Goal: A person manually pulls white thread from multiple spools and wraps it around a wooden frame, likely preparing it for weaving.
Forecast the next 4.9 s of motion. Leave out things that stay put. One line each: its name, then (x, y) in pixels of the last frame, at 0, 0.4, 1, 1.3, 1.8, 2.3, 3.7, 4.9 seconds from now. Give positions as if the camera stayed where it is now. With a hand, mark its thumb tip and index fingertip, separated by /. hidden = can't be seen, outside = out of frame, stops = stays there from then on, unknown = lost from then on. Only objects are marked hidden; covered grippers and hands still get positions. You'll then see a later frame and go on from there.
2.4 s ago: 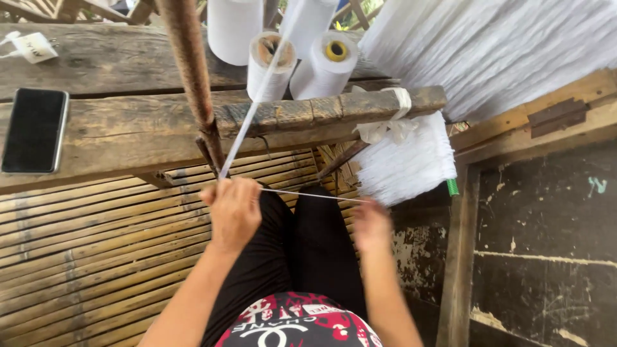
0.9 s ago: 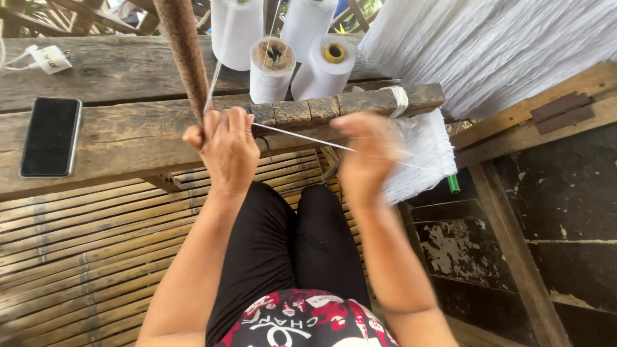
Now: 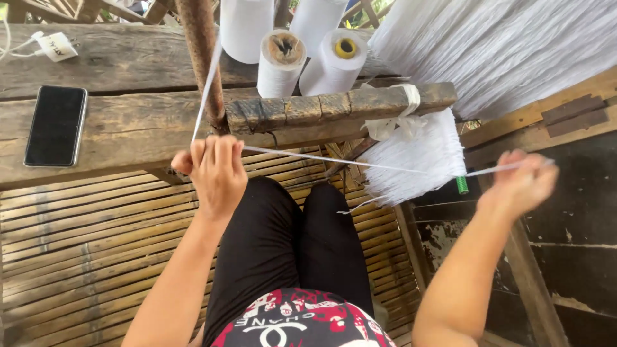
white thread strand: (265, 150) (265, 123) (262, 159) (280, 127) (291, 194) (284, 123) (252, 161) (266, 189)
small metal blade: (549, 162) (284, 149) (527, 176) (304, 127) hidden hidden (291, 170) hidden
left hand: (238, 144)/(232, 153) (255, 107)/(249, 124) (230, 150)/(225, 157) (265, 113)/(256, 125) (281, 191)/(275, 198) (265, 109)/(258, 121) (285, 178)/(279, 188) (248, 182)/(244, 190)
right hand: (533, 154)/(536, 170) (302, 150)/(295, 157) (519, 177)/(515, 184) (319, 138)/(307, 135) (321, 194)/(321, 193) (337, 132)/(322, 132) (279, 187)/(276, 177) (388, 205)/(393, 204)

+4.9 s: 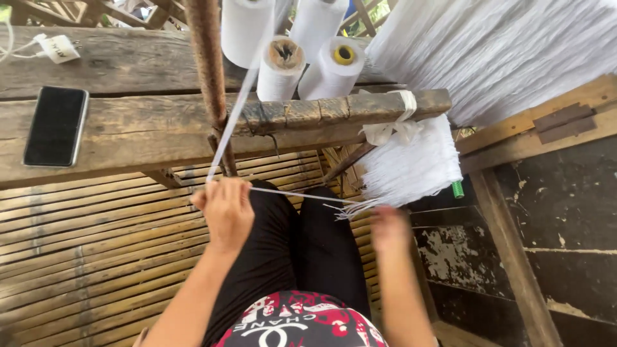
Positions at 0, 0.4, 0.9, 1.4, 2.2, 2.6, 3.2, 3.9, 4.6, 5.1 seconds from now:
white thread strand: (265, 190) (286, 124) (283, 127) (243, 145) (280, 129) (258, 170) (286, 123) (269, 148) (288, 119) (277, 130)
small metal blade: hidden (323, 125) (319, 128) (291, 163) (301, 134) (299, 176) (309, 174) (322, 171) (301, 169) (290, 168)
left hand: (248, 183)/(244, 191) (269, 108)/(262, 120) (262, 118)/(256, 124) (284, 161)/(279, 170) (266, 113)/(258, 128) (288, 188)/(283, 196) (270, 109)/(262, 120) (306, 169)/(305, 182) (271, 104)/(262, 117) (272, 112)/(263, 128)
right hand: (385, 210)/(389, 209) (339, 136)/(326, 135) (323, 136)/(317, 139) (284, 167)/(278, 167) (316, 146)/(303, 144) (291, 186)/(290, 185) (350, 129)/(347, 125) (308, 168)/(306, 167) (413, 140)/(362, 119) (306, 172)/(301, 174)

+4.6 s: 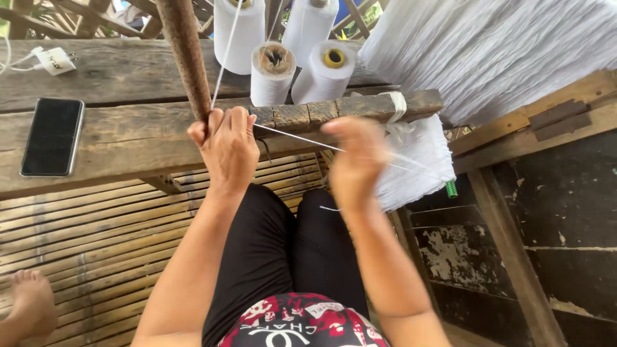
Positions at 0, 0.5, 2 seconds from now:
small metal blade: (290, 177) (280, 175) (282, 155)
right hand: (391, 149)/(341, 129) (296, 179)/(292, 181) (299, 159)/(297, 168)

